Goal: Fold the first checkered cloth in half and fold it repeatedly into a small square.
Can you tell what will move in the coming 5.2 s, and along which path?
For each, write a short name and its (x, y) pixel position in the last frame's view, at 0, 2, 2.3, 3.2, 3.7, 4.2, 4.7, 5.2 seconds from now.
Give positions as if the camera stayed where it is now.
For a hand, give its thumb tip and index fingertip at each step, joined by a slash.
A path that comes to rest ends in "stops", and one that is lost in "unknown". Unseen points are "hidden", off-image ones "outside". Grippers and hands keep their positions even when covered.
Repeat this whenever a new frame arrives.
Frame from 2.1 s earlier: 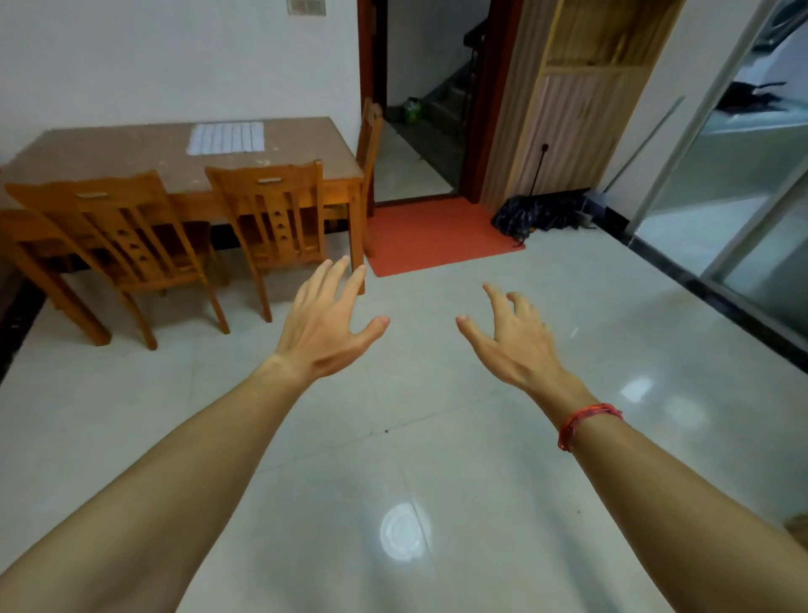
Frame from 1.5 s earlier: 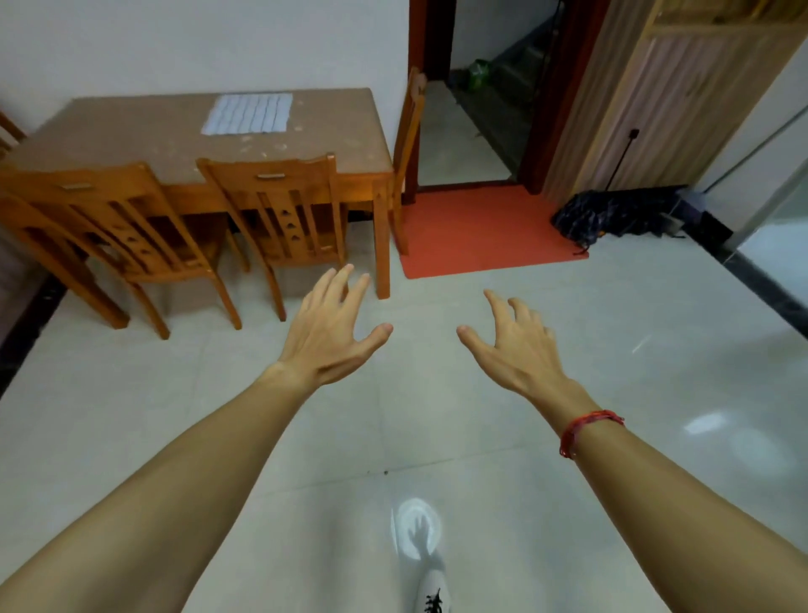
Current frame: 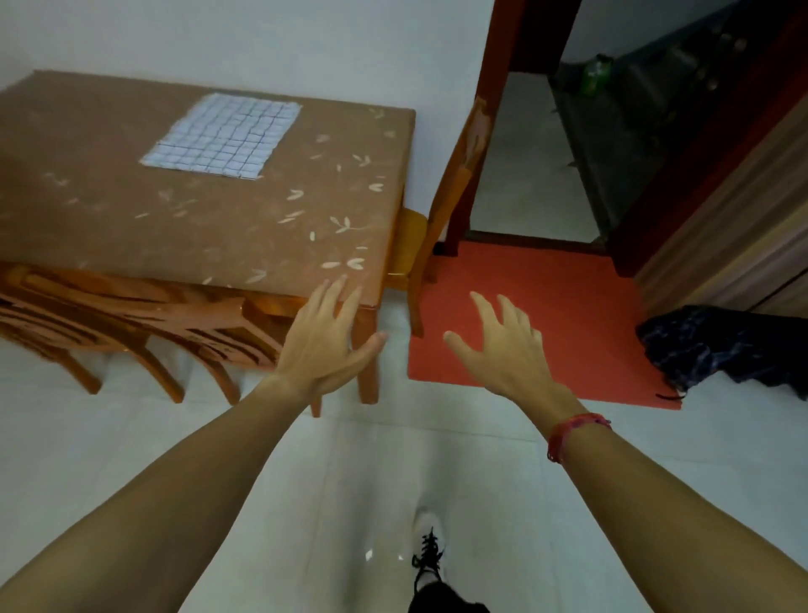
white checkered cloth: (223, 135) (223, 135) (223, 135) (223, 135) (225, 140) (244, 147) (280, 153) (301, 181)

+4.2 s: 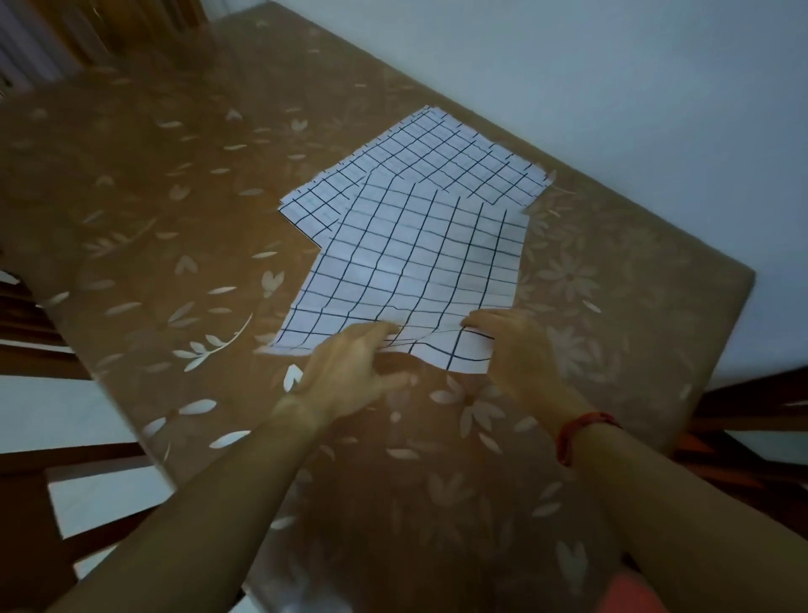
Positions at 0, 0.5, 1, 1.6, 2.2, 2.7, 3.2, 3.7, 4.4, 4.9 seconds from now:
white checkered cloth: (414, 272) (464, 352) (468, 478) (462, 470) (455, 456) (456, 463) stops
left hand: (412, 375)/(396, 327) (327, 434)/(327, 420) (315, 531)/(304, 541) (339, 418)/(329, 429) (350, 404)/(345, 371) (438, 597)/(437, 545) outside/(435, 549) outside/(430, 550) (362, 603)/(336, 540) (366, 584)/(354, 537)
right hand: (489, 349)/(465, 326) (558, 438)/(558, 427) (612, 551)/(612, 543) (575, 456)/(587, 472) (571, 426)/(579, 415) (474, 592)/(482, 532) (455, 606)/(464, 541) (435, 606)/(440, 543) (534, 607)/(566, 537) (556, 575)/(584, 527)

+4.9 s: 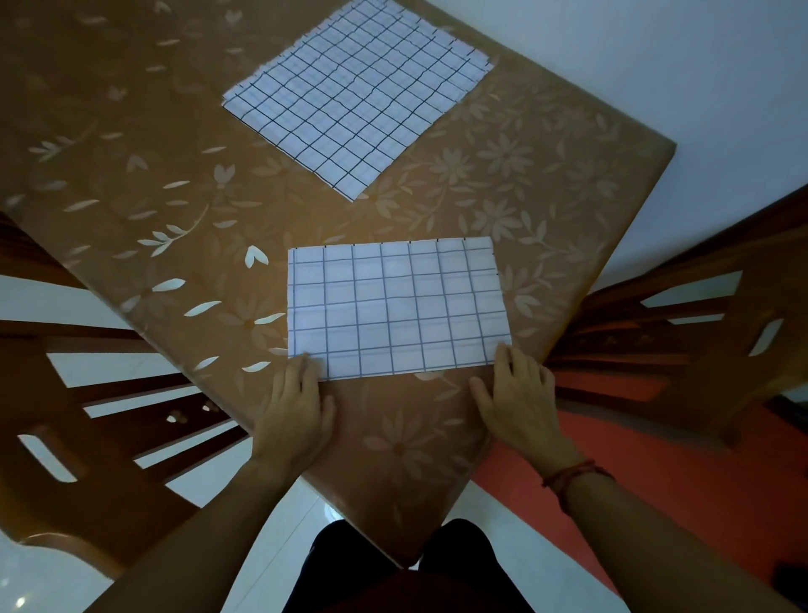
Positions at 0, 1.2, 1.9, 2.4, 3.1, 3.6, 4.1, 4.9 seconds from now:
white checkered cloth: (396, 306) (402, 302) (395, 293) (396, 346) (390, 312) (385, 303) stops
left hand: (326, 394)/(317, 370) (396, 351)/(392, 306) (361, 379)/(363, 331) (343, 425)/(346, 373) (321, 344)/(322, 338) (323, 339)/(316, 322) (320, 335)/(308, 319) (321, 341)/(321, 300)
right hand: (478, 379)/(504, 349) (485, 282)/(488, 286) (447, 383)/(443, 374) (456, 362)/(452, 350) (450, 333)/(461, 342) (443, 320)/(449, 305) (443, 310)/(449, 296) (326, 398)/(337, 339)

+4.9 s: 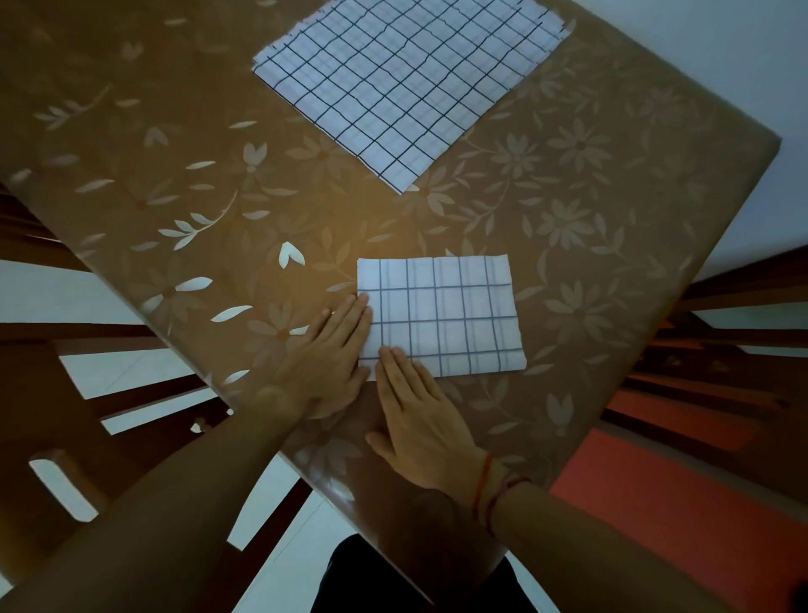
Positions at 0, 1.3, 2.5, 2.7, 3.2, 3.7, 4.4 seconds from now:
white checkered cloth: (438, 315) (438, 315) (450, 316) (458, 320) (455, 332) (443, 373) (439, 338)
left hand: (366, 361)/(364, 311) (381, 369)/(380, 308) (419, 369)/(420, 320) (428, 381)/(426, 328) (421, 391)/(414, 349) (412, 428)/(394, 381) (379, 362)/(372, 340)
right hand: (369, 427)/(382, 359) (496, 377)/(507, 350) (502, 311)/(508, 315) (503, 337)/(511, 339) (479, 416)/(476, 386) (521, 400)/(505, 393) (499, 354)/(501, 354)

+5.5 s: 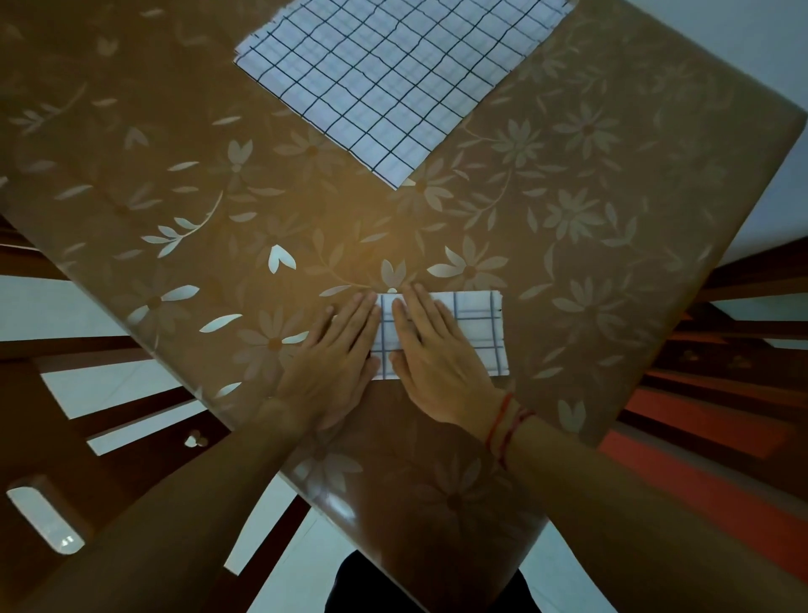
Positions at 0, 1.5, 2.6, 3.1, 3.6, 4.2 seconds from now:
white checkered cloth: (437, 335) (437, 335) (443, 346) (450, 343) (450, 381) (450, 364)
left hand: (373, 352)/(370, 310) (379, 359)/(376, 315) (381, 355)/(390, 307) (416, 395)/(418, 348) (417, 420)/(411, 388) (411, 398)/(410, 383)
right hand: (396, 347)/(403, 301) (498, 358)/(496, 294) (488, 315)/(481, 322) (485, 369)/(480, 364) (522, 408)/(510, 384) (488, 407)/(486, 391)

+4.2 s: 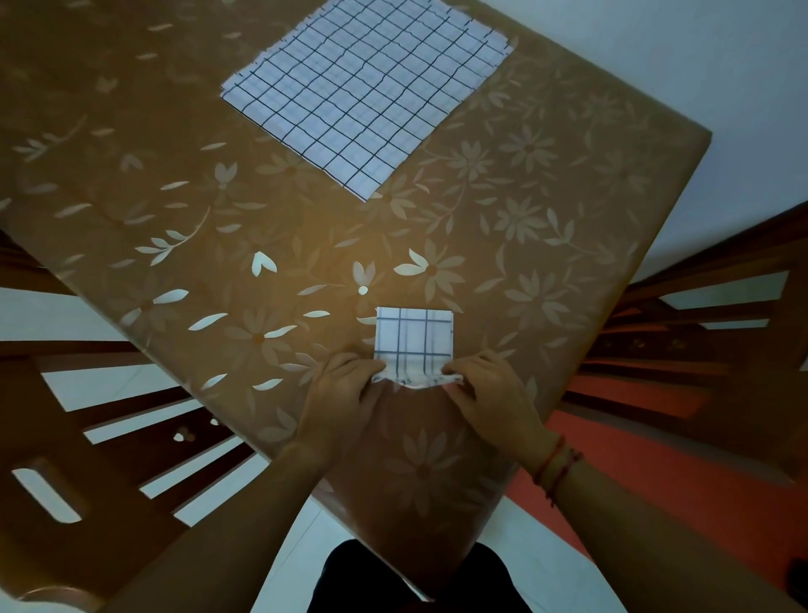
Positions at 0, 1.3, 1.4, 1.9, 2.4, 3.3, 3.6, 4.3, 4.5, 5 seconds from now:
white checkered cloth: (414, 348) (415, 335) (414, 335) (414, 335) (414, 335) (412, 341) (414, 330) (480, 329) (516, 334) (525, 328)
left hand: (379, 377)/(380, 366) (376, 346)/(378, 320) (377, 348)/(379, 320) (377, 352)/(377, 320) (375, 352)/(377, 320) (383, 328)/(384, 321) (391, 320)/(389, 314) (451, 304)/(447, 297) (465, 318)/(476, 298) (483, 304)/(494, 293)
right hand: (449, 384)/(447, 371) (435, 329)/(446, 304) (405, 334)/(407, 300) (387, 344)/(387, 310) (442, 352)/(445, 316) (435, 337)/(438, 324) (430, 320)/(449, 327) (521, 341)/(521, 332) (556, 348)/(555, 342) (554, 343)/(559, 343)

